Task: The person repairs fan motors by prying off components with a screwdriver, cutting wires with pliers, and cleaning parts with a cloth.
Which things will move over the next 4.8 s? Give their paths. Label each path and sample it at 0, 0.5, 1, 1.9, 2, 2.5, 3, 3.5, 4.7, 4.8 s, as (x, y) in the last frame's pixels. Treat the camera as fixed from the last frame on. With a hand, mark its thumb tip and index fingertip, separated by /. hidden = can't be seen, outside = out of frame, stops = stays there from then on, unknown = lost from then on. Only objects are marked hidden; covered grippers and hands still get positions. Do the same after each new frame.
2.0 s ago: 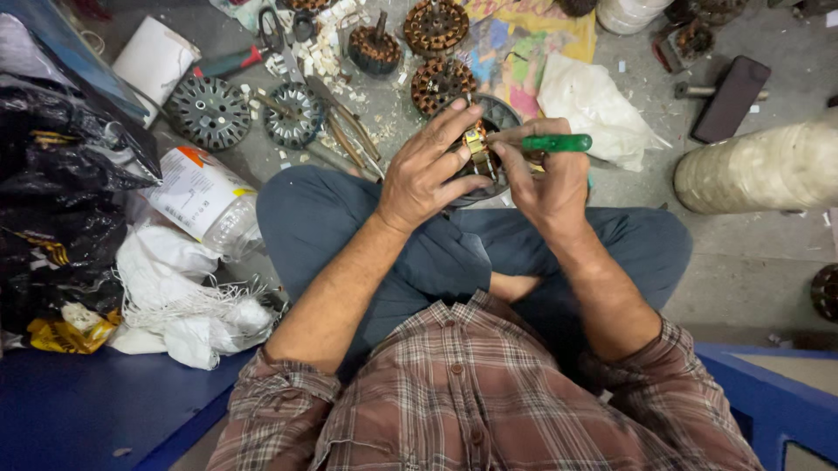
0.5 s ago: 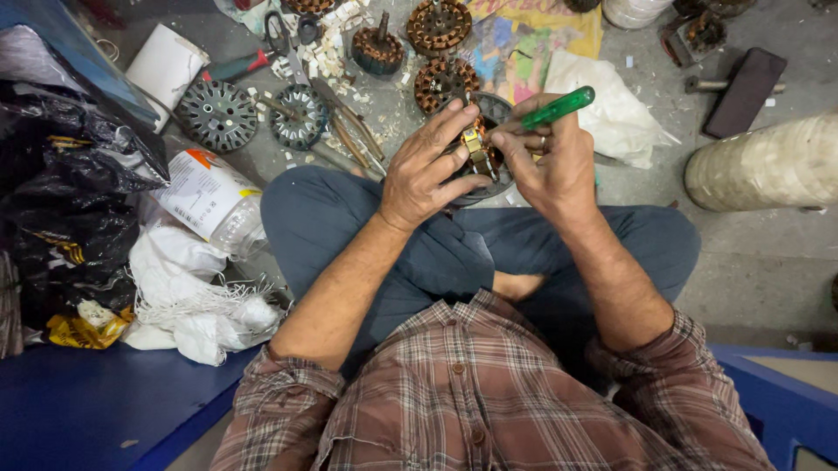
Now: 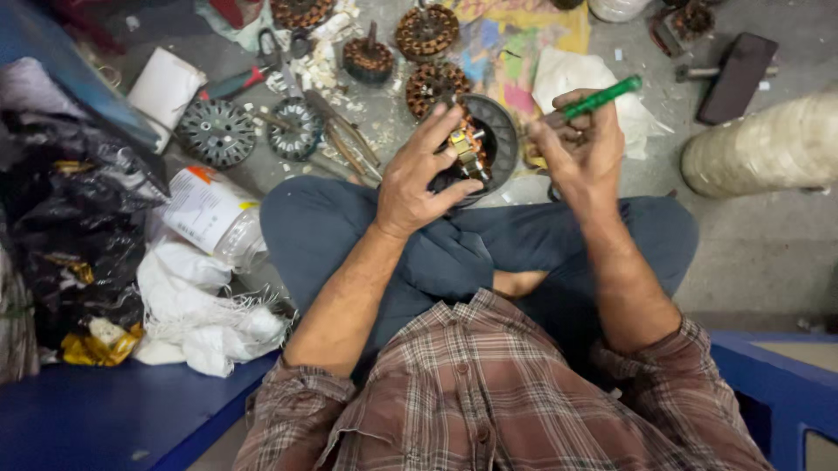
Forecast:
green-handled screwdriver: (580, 107) (531, 198) stops
copper-wound fan stator with shaft and yellow tape: (465, 148) (469, 151) (459, 161) (470, 140) (470, 140) (470, 140) (470, 140) (481, 147) stops
small white insulation paper piece: hidden hidden hidden (499, 213) (489, 225) (473, 236) (499, 174) (500, 157) (501, 163) (501, 164)
left hand: (478, 186)/(448, 158) (393, 122)/(399, 122) (383, 117)/(397, 119) (488, 211)/(485, 195) (479, 223)/(479, 214) (465, 241)/(462, 233) (482, 180)/(480, 167) (483, 170)/(468, 108) (485, 174)/(473, 114) (485, 174)/(473, 114)
right hand: (537, 127)/(562, 104) (586, 108)/(583, 102) (583, 85)/(586, 85) (510, 220)/(519, 208) (497, 228)/(503, 217) (483, 244)/(486, 232) (511, 187)/(514, 172) (511, 166)/(512, 154) stops

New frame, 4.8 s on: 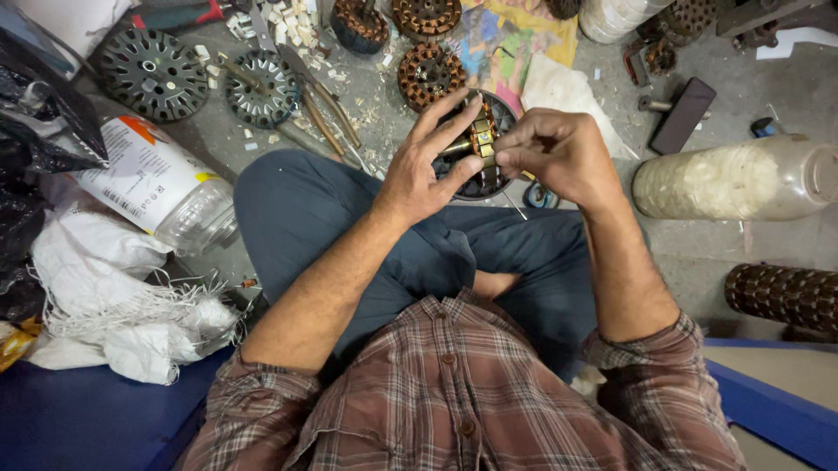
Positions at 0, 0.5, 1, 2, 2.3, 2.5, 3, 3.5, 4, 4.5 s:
green-handled screwdriver: (513, 203) (513, 203) (513, 203) (513, 203) (513, 203) (513, 203) (498, 191) (504, 166) (583, 170) (552, 181)
copper-wound fan stator with shaft and yellow tape: (484, 141) (479, 140) (474, 137) (465, 137) (469, 138) (465, 136) (470, 136) (476, 138) (481, 143) (484, 143)
left hand: (482, 166)/(478, 102) (475, 165)/(472, 103) (472, 162)/(463, 147) (456, 153)/(455, 140) (454, 147)/(454, 137) (453, 144)/(448, 129) (473, 163)/(440, 81) (477, 199)/(480, 82) (479, 196)/(497, 89) (491, 183)/(509, 96)
right hand: (501, 156)/(504, 150) (499, 157)/(499, 146) (500, 153)/(500, 144) (484, 146)/(490, 136) (485, 144)/(494, 134) (483, 143)/(491, 132) (490, 202)/(501, 187) (499, 178)/(511, 172) (556, 166)/(578, 158) (519, 180)/(555, 169)

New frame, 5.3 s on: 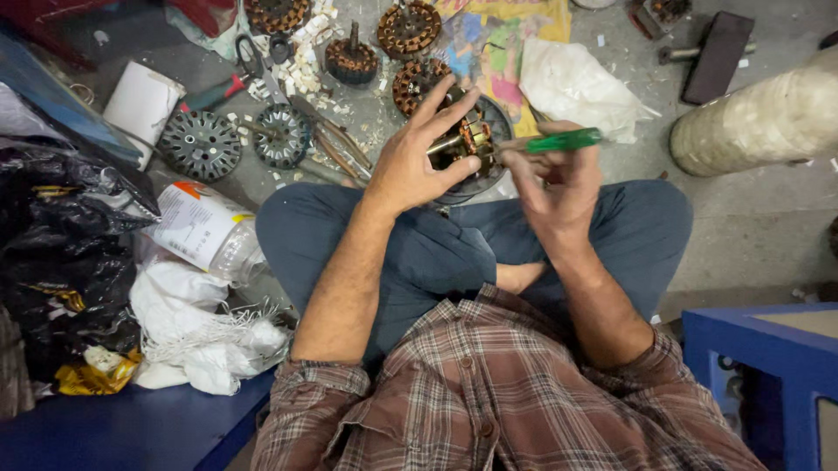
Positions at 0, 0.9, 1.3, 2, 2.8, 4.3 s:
green-handled screwdriver: (545, 143) (546, 154) (547, 135) (542, 175) (558, 167) (543, 173)
copper-wound fan stator with shaft and yellow tape: (474, 139) (474, 136) (474, 140) (471, 139) (463, 137) (458, 132)
left hand: (475, 170)/(476, 94) (472, 159)/(475, 102) (470, 161)/(473, 106) (467, 159)/(469, 105) (475, 162)/(453, 88) (467, 154)/(438, 86)
right hand: (509, 154)/(543, 124) (509, 152)/(542, 139) (509, 145)/(541, 126) (507, 161)/(530, 157) (516, 160)/(547, 149) (507, 147)/(532, 152)

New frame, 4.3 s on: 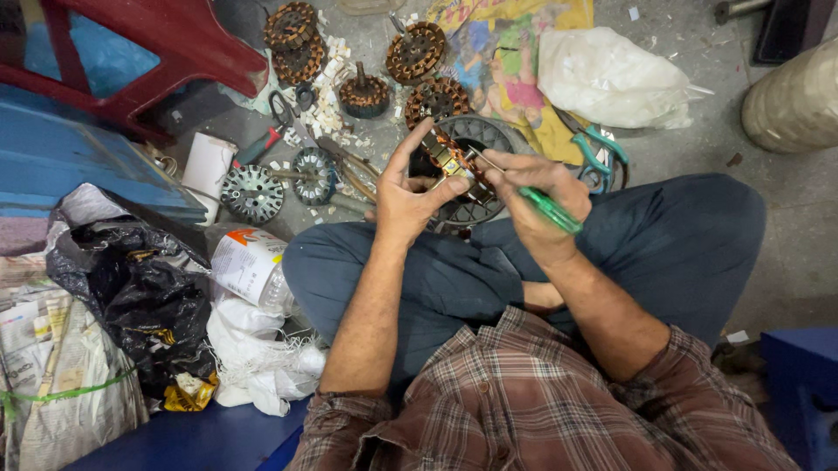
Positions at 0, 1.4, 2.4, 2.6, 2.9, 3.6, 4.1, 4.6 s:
green-handled screwdriver: (533, 196) (520, 143) (519, 175) (511, 199) (531, 195) (535, 194) (519, 203) (508, 216)
left hand: (464, 183)/(428, 122) (461, 186)/(429, 123) (464, 188)/(430, 123) (465, 187)/(432, 121) (465, 188)/(432, 123) (468, 190)/(432, 122) (473, 197)/(432, 121) (474, 196)/(433, 121)
right hand: (493, 174)/(517, 177) (468, 158)/(492, 149) (480, 172)/(494, 167) (470, 179)/(486, 178) (490, 157)/(498, 170) (487, 172)/(506, 175) (474, 184)/(495, 187) (473, 189)/(481, 194)

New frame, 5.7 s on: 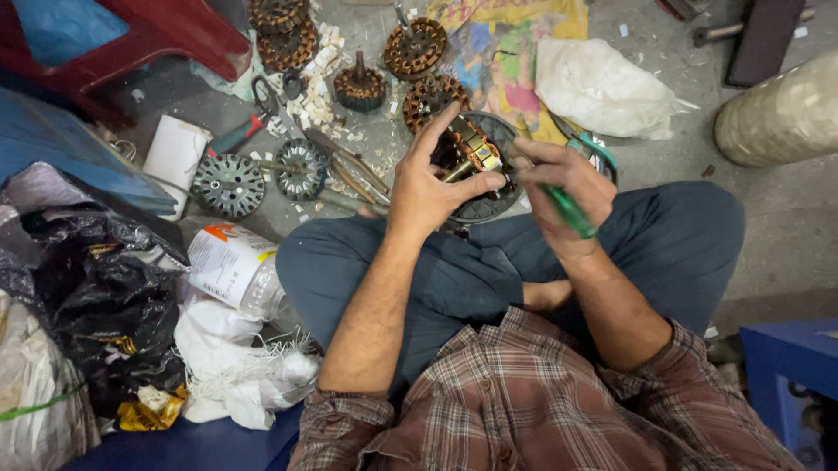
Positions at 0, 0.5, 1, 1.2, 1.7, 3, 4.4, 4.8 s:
green-handled screwdriver: (555, 195) (558, 208) (568, 191) (564, 196) (563, 205) (597, 147) (593, 151) (593, 165)
copper-wound fan stator with shaft and yellow tape: (477, 152) (485, 147) (489, 146) stops
left hand: (501, 180)/(455, 103) (514, 177)/(466, 100) stops
right hand: (516, 164)/(529, 172) (519, 166)/(532, 176) (523, 163)/(548, 166) (525, 159)/(539, 169) (526, 176)/(537, 182) (550, 143)/(568, 128) (547, 149)/(564, 144) (554, 155)/(564, 151)

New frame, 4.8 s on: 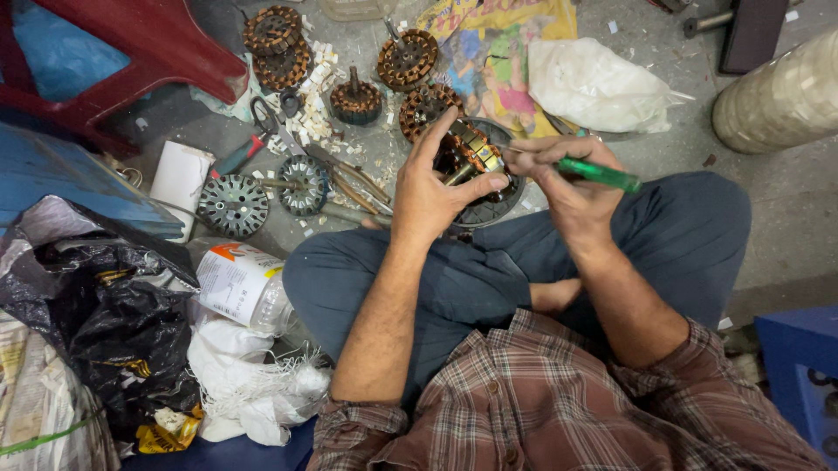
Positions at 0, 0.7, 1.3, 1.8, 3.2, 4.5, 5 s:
green-handled screwdriver: (576, 166) (564, 167) (534, 156) (539, 153) (529, 188) (531, 145) (518, 154)
copper-wound fan stator with shaft and yellow tape: (478, 153) (461, 167) stops
left hand: (505, 183)/(453, 108) (479, 200)/(444, 124) (459, 191)/(444, 128) (449, 188)/(439, 130) (458, 188)/(444, 127) stops
right hand: (537, 158)/(546, 154) (516, 170)/(541, 150) (493, 169)/(515, 148) (498, 165)/(517, 148) (488, 180)/(507, 169) (504, 159)/(514, 140) (508, 160)/(507, 153)

